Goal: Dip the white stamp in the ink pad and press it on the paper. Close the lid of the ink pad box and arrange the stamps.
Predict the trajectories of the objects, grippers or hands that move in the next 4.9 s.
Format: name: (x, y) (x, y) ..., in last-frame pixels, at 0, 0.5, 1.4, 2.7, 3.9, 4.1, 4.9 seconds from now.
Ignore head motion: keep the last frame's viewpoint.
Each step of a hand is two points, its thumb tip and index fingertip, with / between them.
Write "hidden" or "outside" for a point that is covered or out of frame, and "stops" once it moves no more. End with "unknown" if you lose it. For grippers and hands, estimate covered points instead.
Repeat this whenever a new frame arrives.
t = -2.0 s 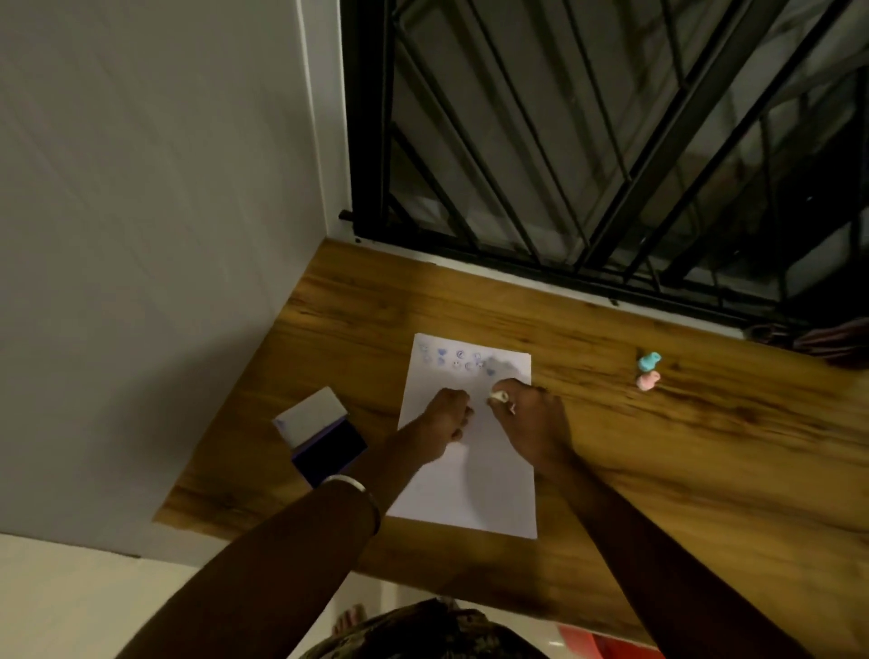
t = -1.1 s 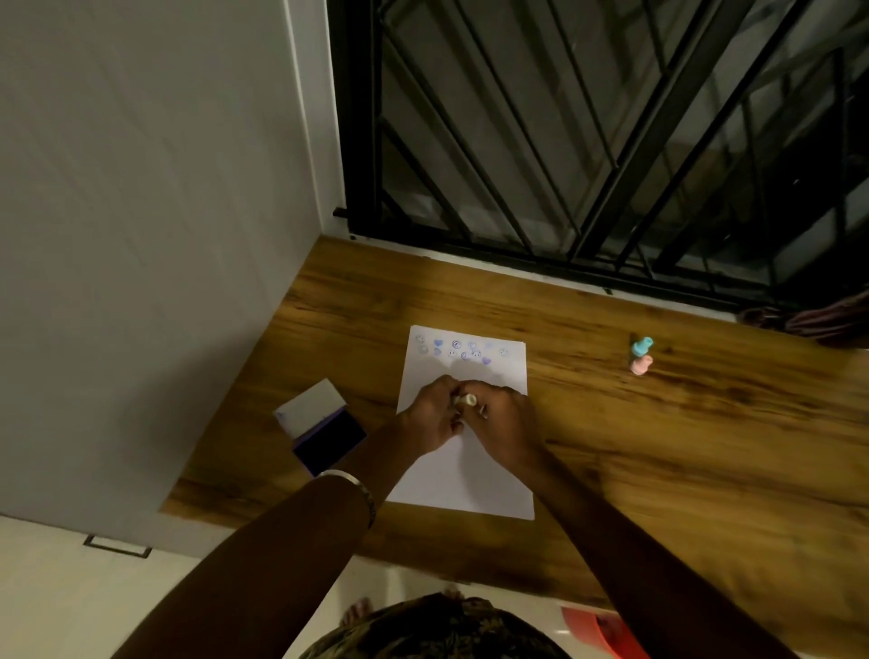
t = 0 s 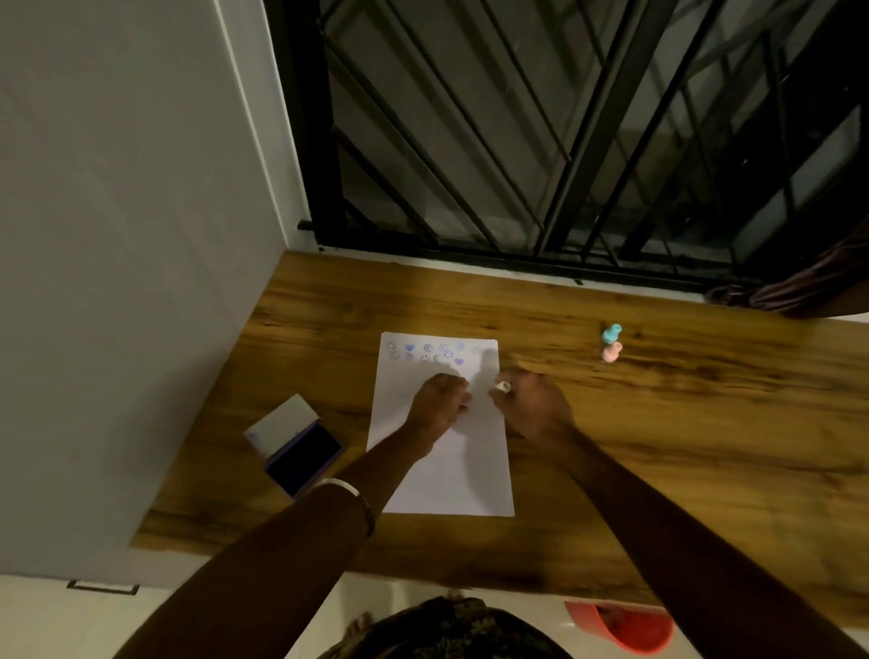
small white stamp: (504, 387) (608, 362) (618, 367) (611, 376) stops
white ink pad lid: (281, 425) (281, 425) (281, 425) (280, 423) (283, 406) stops
left hand: (462, 377)/(465, 385) (498, 395)/(495, 383) (518, 397)/(516, 377) (260, 447)/(237, 418) (269, 440)/(243, 404) (273, 436)/(252, 413) (253, 443)/(255, 438)
right hand: (495, 384)/(496, 388) (606, 362)/(616, 356) (610, 366)/(624, 363) (326, 471)/(303, 417) (319, 469)/(299, 430) (309, 462)/(296, 426) (302, 394)/(296, 387)

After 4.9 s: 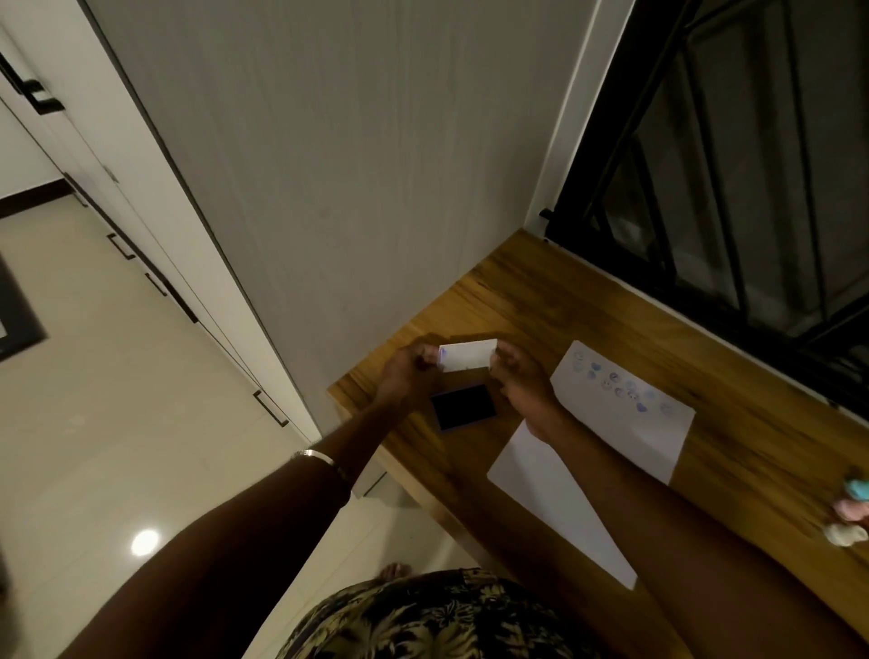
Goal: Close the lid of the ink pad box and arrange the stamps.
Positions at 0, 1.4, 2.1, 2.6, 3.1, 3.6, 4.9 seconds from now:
dark blue ink pad: (463, 406) (463, 406) (508, 416) (508, 412) hidden hidden hidden
white ink pad lid: (467, 355) (469, 409) stops
left hand: (435, 370)/(437, 367) (437, 410)/(448, 394) (461, 432)/(454, 383) (458, 425)/(455, 379) (458, 429)/(451, 376) (451, 418)/(448, 377) (453, 425)/(444, 375)
right hand: (492, 354)/(488, 345) (488, 417)/(488, 392) (480, 423)/(489, 381) (479, 426)/(487, 381) (479, 422)/(473, 372) stops

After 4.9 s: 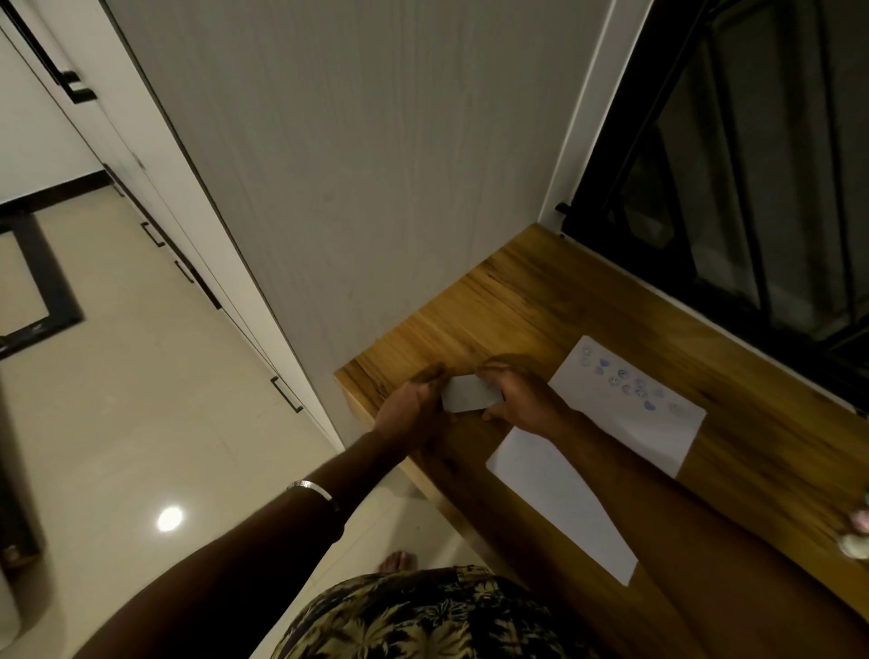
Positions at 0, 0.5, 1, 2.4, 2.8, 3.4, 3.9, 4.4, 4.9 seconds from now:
white ink pad lid: (471, 393) (470, 392) (473, 391) (524, 393) (643, 453) (824, 589) (840, 580) (828, 567) (815, 532)
left hand: (454, 413)/(448, 364) (460, 414)/(445, 372) (459, 406)/(448, 373) (512, 411)/(510, 367) (625, 470)/(630, 419) (799, 596)/(819, 549) (817, 593)/(829, 544) (790, 558)/(821, 526) (790, 494)/(802, 480)
right hand: (485, 415)/(479, 367) (485, 417)/(481, 371) (483, 415)/(480, 371) (527, 417)/(536, 375) (636, 473)/(660, 436) (821, 626)/(863, 584) (847, 619)/outside (833, 606)/(865, 564) (833, 580)/(828, 549)

